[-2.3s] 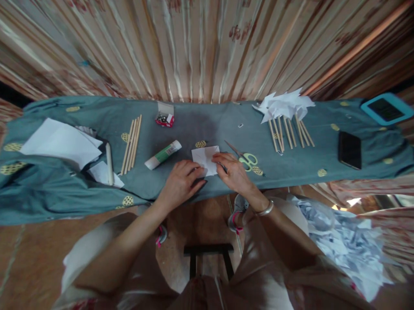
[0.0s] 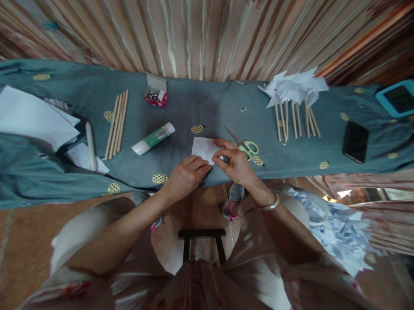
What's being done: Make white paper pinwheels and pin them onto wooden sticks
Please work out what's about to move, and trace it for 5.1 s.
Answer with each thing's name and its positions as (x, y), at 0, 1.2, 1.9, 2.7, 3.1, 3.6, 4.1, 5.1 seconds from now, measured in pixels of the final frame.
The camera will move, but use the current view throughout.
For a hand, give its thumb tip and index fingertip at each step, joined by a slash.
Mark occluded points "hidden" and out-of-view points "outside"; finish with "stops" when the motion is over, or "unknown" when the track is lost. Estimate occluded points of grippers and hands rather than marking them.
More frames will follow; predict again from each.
left hand: (208, 172)/(211, 169) (208, 170)/(210, 168) (208, 170)/(210, 168) (207, 170)/(209, 168) (207, 170)/(210, 168) (189, 156)/(194, 155) (203, 169)/(202, 165) (203, 172)/(204, 169)
right hand: (213, 159)/(212, 162) (211, 157)/(211, 159) (211, 157)/(207, 158) (213, 163)/(202, 159) (220, 150)/(211, 138) (222, 149)/(213, 141) (220, 152)/(212, 147) (211, 163)/(211, 163)

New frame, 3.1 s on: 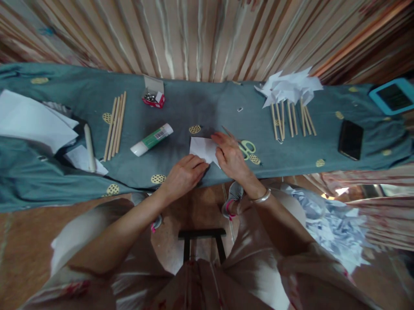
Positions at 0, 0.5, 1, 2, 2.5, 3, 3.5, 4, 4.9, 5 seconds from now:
left hand: (206, 170)/(208, 167) (187, 156)/(192, 155) (202, 168)/(200, 165) (201, 171)/(202, 169) (201, 172)/(205, 169) stops
right hand: (218, 150)/(208, 138) (220, 149)/(211, 141) (218, 152)/(210, 147) (209, 163)/(209, 163) (206, 160)/(205, 161) (206, 160)/(206, 160) (204, 160)/(203, 159) (204, 160)/(204, 159) (210, 161)/(200, 160) (212, 160)/(201, 158)

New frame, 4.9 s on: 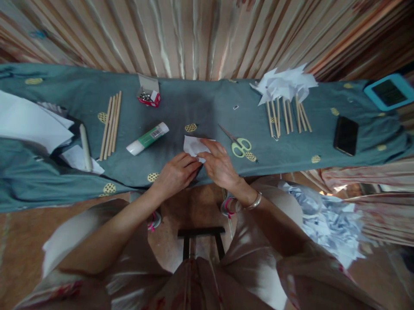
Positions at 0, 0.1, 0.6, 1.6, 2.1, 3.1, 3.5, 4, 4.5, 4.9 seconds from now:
left hand: (198, 169)/(201, 166) (199, 169)/(201, 166) (193, 165)/(196, 162) (188, 158)/(191, 157) (199, 172)/(198, 167) (190, 168)/(193, 167) (188, 169)/(191, 168) stops
right hand: (206, 159)/(196, 158) (208, 158)/(197, 156) (214, 148)/(204, 144) (212, 152)/(200, 142) (211, 153)/(201, 146) (213, 163)/(206, 157) (209, 170)/(205, 160) (207, 167)/(203, 166) (213, 168)/(201, 162) (205, 168)/(201, 166)

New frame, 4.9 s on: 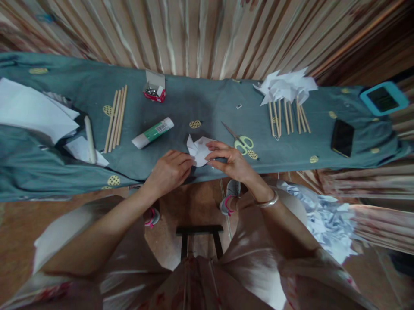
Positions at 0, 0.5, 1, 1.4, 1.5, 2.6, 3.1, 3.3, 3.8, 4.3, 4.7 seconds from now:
right hand: (208, 164)/(205, 162) (205, 158)/(204, 160) (206, 158)/(205, 160) (205, 158)/(205, 159) (205, 158)/(205, 159) (205, 162)/(204, 159) (204, 161)/(202, 156) (204, 161)/(202, 157) (204, 161)/(200, 156) stops

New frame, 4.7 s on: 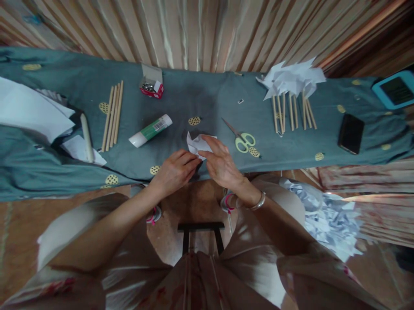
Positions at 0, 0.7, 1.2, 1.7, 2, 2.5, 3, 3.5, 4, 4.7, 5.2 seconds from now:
left hand: (196, 166)/(201, 163) (196, 166)/(201, 163) (196, 166)/(201, 162) (188, 160)/(193, 158) (202, 170)/(201, 164) (195, 165)/(197, 163) (198, 165)/(197, 165) (196, 167)/(198, 164) (200, 169)/(206, 161) (201, 168)/(204, 166) (202, 168)/(204, 167)
right hand: (209, 159)/(196, 155) (205, 158)/(194, 156) (209, 147)/(201, 139) (210, 144)/(204, 138) (212, 146)/(206, 141) (214, 152)/(208, 152) (214, 153)/(209, 154) (212, 162)/(208, 161) (211, 158)/(210, 161) stops

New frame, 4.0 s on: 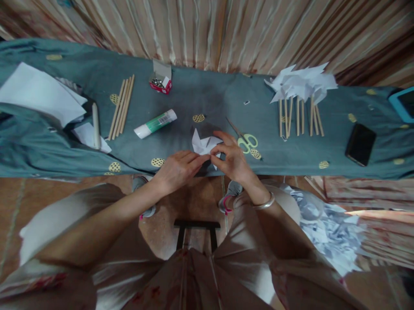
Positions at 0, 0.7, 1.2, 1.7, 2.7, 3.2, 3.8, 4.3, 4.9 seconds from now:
left hand: (200, 165)/(207, 158) (201, 165)/(205, 163) (202, 164)/(204, 164) (202, 164)/(204, 164) (200, 164)/(202, 162) (194, 148)/(200, 148) (198, 147)/(202, 150) stops
right hand: (212, 155)/(210, 158) (210, 155)/(209, 158) (209, 155)/(209, 157) (209, 155)/(209, 157) (210, 157)/(201, 155) (210, 157)/(201, 155) (208, 153)/(203, 154) (208, 153)/(205, 147) (209, 153)/(205, 151)

